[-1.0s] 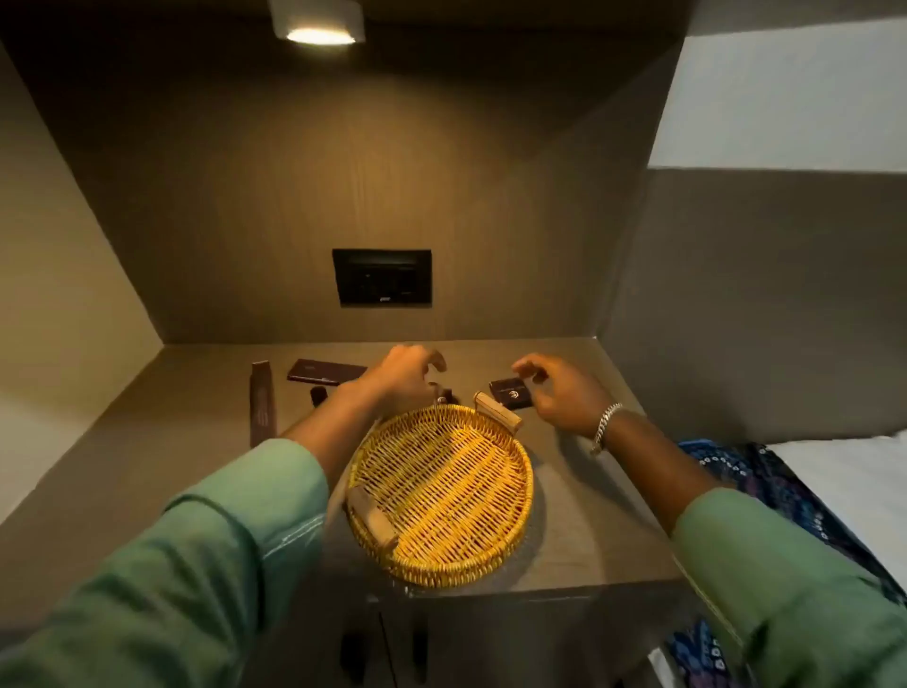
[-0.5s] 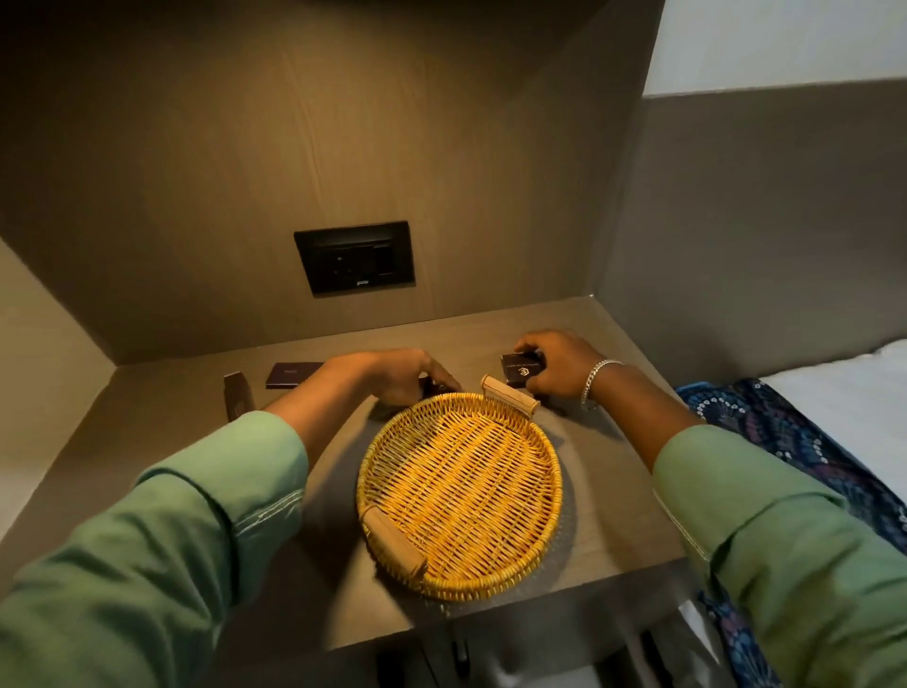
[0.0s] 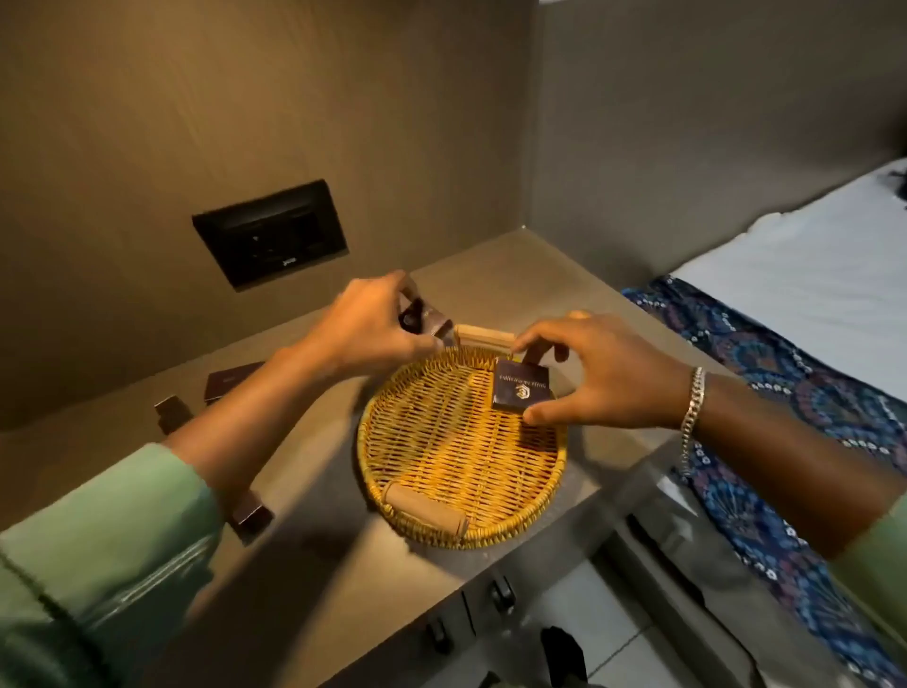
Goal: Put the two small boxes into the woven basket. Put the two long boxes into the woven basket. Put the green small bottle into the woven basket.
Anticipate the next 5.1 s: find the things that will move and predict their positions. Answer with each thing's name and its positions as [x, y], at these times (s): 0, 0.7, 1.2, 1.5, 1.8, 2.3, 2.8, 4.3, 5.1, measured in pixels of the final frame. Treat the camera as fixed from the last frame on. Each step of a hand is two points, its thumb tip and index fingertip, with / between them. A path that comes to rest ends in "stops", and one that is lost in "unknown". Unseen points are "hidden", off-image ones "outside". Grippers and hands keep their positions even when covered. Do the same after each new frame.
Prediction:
round woven basket: [461, 443] [461, 443] [461, 443] [461, 443] [461, 443] [461, 443] [461, 443] [492, 436] [491, 445]
small dark brown box: [520, 386] [524, 435] [535, 436] stops
small dark brown box: [428, 322] [463, 422] stops
long narrow brown box: [213, 468] [213, 468] [213, 468] [197, 491] [201, 440] [423, 420] [465, 476] [453, 483] [453, 483]
long flat brown box: [238, 380] [238, 380] [238, 380] [278, 377] [276, 362] [393, 334] [424, 385] [459, 386] [459, 386]
small green bottle with black cap: [276, 413] [276, 413] [276, 413] [276, 413] [276, 413] [276, 413] [276, 413] [281, 393] [437, 432]
left hand: [445, 342]/[424, 301] [475, 452]/[475, 405] [219, 370]/[196, 368] [208, 420]/[172, 410] [176, 371]/[98, 373] [353, 379]/[283, 385] [382, 443]/[321, 458] [506, 518]/[486, 519] [505, 536]/[479, 516]
right hand: [525, 420]/[512, 357] [522, 467]/[519, 413] [403, 335]/[394, 309] [317, 371]/[301, 341] [306, 370]/[286, 340] [436, 358]/[387, 304] [456, 404]/[416, 363] [284, 396]/[262, 389] [439, 419]/[387, 409]

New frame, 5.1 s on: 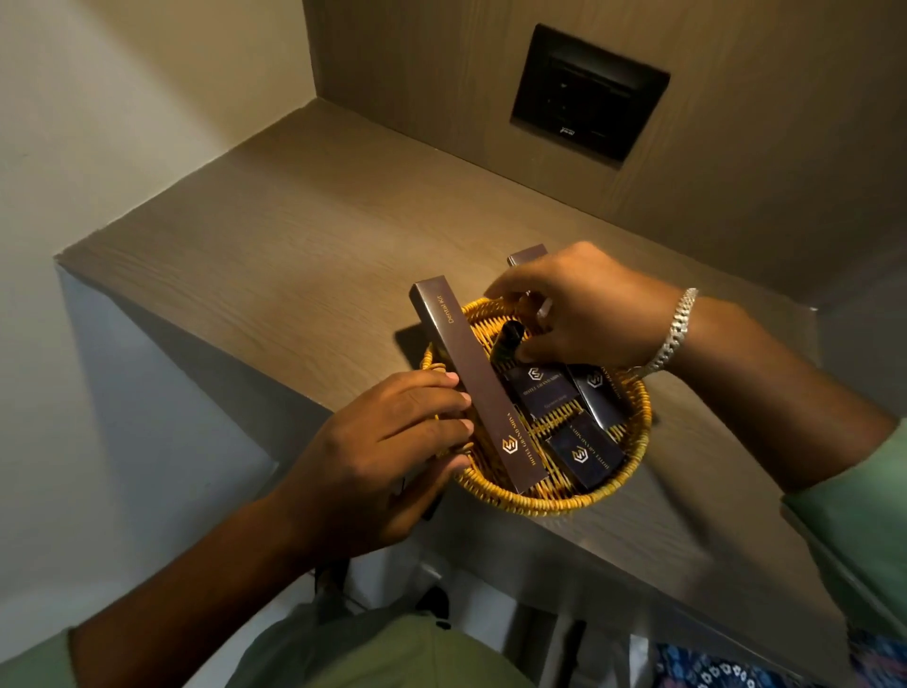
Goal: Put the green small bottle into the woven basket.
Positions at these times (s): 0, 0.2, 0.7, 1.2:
round woven basket: [536, 407] [526, 394] [457, 335] [469, 272]
left hand: [460, 454]/[463, 423] [436, 423]/[441, 397] [351, 283]/[370, 263] [375, 211]/[395, 195]
right hand: [521, 336]/[496, 287] [590, 319]/[575, 283] [545, 371]/[537, 341] [526, 312]/[533, 266]

